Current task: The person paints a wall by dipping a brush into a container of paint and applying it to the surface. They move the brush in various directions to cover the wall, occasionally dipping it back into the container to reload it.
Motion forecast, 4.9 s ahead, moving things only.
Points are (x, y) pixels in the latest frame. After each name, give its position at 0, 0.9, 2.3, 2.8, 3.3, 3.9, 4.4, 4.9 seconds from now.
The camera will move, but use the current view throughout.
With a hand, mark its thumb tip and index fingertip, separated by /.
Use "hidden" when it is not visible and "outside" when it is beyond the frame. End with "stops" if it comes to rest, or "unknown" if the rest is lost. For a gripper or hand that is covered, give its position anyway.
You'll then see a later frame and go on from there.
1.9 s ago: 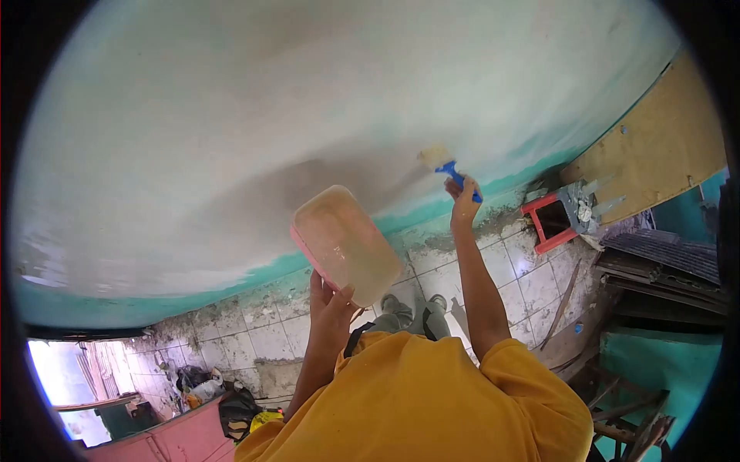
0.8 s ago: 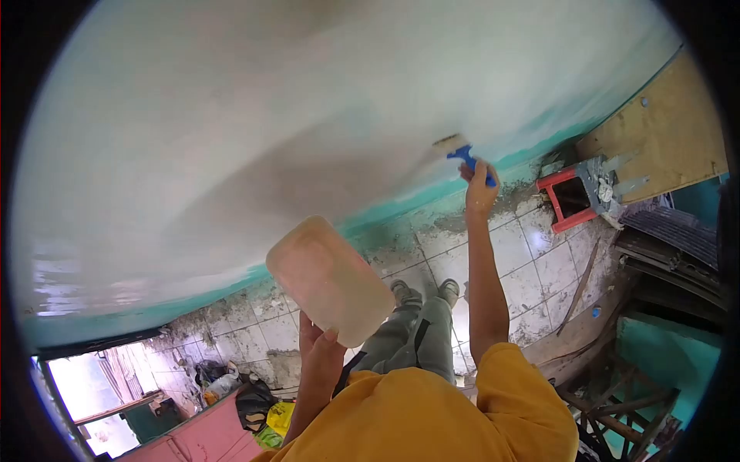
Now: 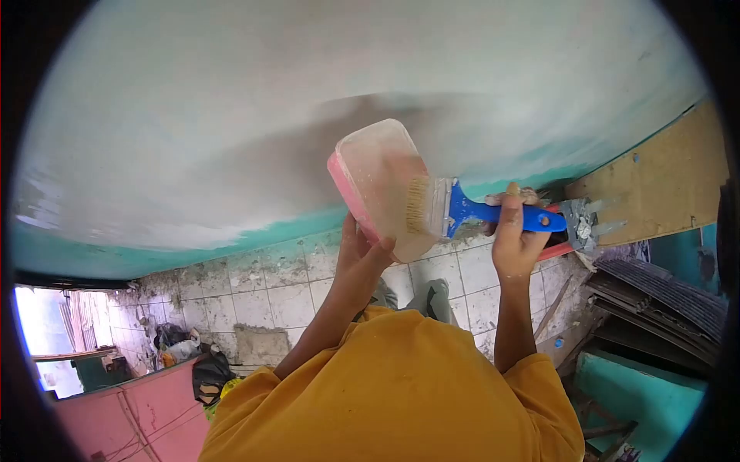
pink plastic paint container: (384, 188) (515, 191) (561, 154) (580, 181) (568, 177) (528, 169) (519, 168) (520, 162)
blue-handled paintbrush: (472, 211) (587, 195) (604, 173) (611, 159) (635, 115) hidden hidden (638, 44)
left hand: (390, 235)/(368, 199) (533, 234)/(493, 206) (577, 191)/(543, 168) (596, 211)/(566, 194) (585, 209)/(552, 190) (548, 205)/(509, 183) (535, 204)/(499, 184) (536, 201)/(499, 179)
right hand: (509, 194)/(499, 199) (608, 179)/(600, 191) (623, 169)/(615, 170) (634, 156)/(624, 155) (648, 124)/(642, 123) unknown

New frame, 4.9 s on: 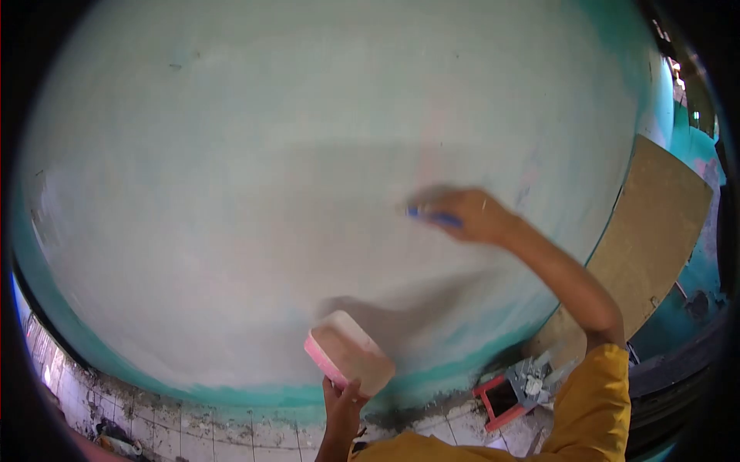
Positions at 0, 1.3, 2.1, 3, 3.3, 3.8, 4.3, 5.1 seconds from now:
pink plastic paint container: (349, 353) (341, 368) (339, 373) (343, 372) (344, 372) (347, 362) (353, 361) (375, 354)
blue-handled paintbrush: (428, 215) (404, 304) (402, 330) (411, 314) (424, 271) (416, 318) (393, 371) (459, 352)
left hand: (357, 381)/(339, 367) (347, 390)/(332, 381) (346, 395)/(330, 385) (348, 395)/(333, 384) (350, 395)/(335, 384) (353, 387)/(339, 375) (364, 395)/(343, 373) (383, 384)/(362, 365)
right hand: (432, 221)/(424, 209) (412, 311)/(404, 302) (407, 336)/(401, 330) (419, 318)/(411, 313) (426, 279)/(424, 272) (419, 319)/(421, 311) (391, 364)/(392, 364) (469, 340)/(464, 340)

